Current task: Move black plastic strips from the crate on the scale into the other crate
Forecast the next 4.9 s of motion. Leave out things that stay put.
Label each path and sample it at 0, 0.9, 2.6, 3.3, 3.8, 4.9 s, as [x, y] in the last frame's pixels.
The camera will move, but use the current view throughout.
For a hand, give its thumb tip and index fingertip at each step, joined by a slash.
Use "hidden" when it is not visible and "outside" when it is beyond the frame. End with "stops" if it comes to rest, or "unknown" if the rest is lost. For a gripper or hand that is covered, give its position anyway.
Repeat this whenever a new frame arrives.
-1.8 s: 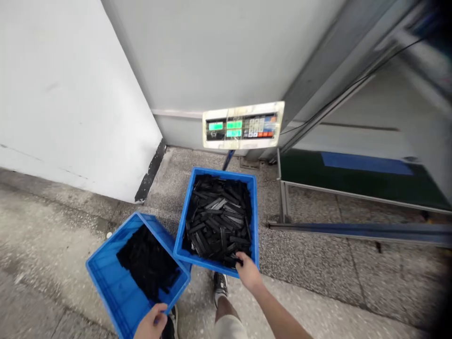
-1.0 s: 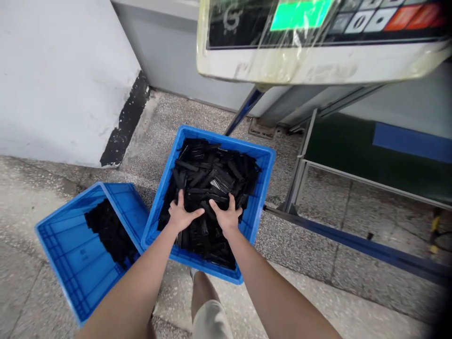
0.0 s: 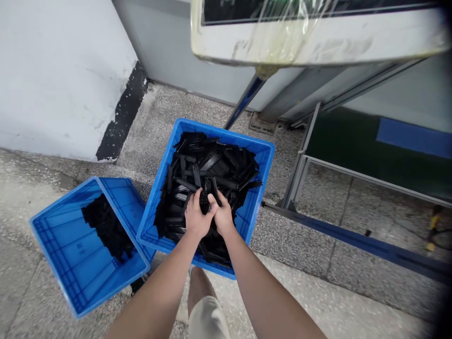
bunch of black plastic strips: [208, 200] [156, 245] hidden hidden hidden hidden
bunch of black plastic strips: hidden hidden hidden [217, 176] [220, 189] [326, 284]
left hand: [214, 205]/[201, 189] [164, 260]/[137, 225] [212, 171]/[191, 150] [219, 182]/[198, 161] [226, 191]/[215, 170] [365, 295]/[260, 177]
right hand: [211, 197]/[212, 190] [157, 237]/[171, 222] [220, 169]/[228, 154] [218, 185]/[225, 167] unknown

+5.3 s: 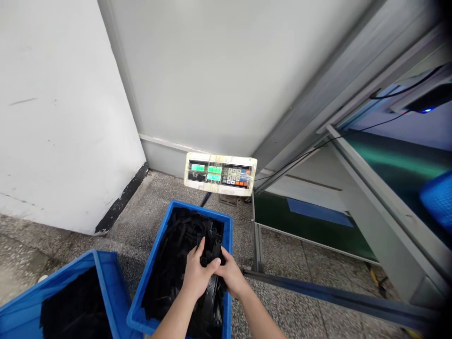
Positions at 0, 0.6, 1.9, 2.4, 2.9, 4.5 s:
bunch of black plastic strips: [212, 259] outside hidden hidden hidden hidden
bunch of black plastic strips: hidden hidden hidden hidden [188, 271] outside
left hand: [216, 260]/[203, 239] [92, 330]/[86, 307] [180, 291]/[160, 274] [187, 276]/[167, 269] [197, 292]/[180, 267] outside
right hand: [209, 267]/[210, 243] outside/[89, 311] [195, 284]/[211, 278] [191, 269]/[205, 255] [189, 273]/[195, 257] outside/[54, 331]

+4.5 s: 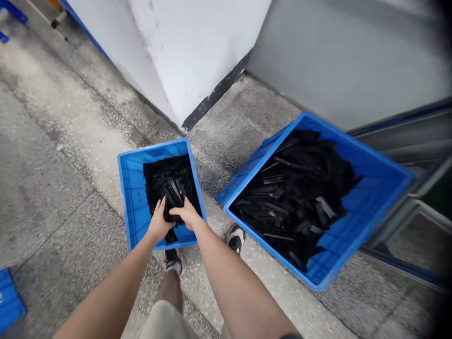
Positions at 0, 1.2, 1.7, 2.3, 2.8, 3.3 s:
right hand: [171, 211]/[176, 192] [395, 272]/[375, 261] [370, 172]/[377, 167] [343, 174]/[352, 165] [339, 176]/[338, 170] [360, 182]/[345, 171]

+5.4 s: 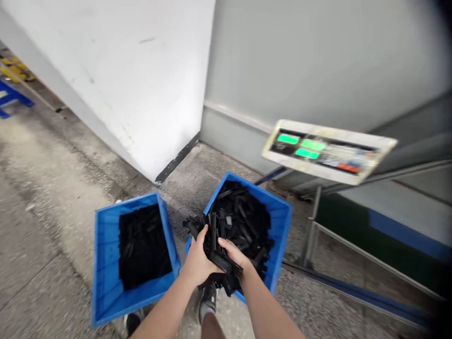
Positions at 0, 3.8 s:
left hand: [224, 271]/[205, 226] [310, 251]/[280, 237]
right hand: [217, 239]/[210, 241] [313, 239]/[296, 233]

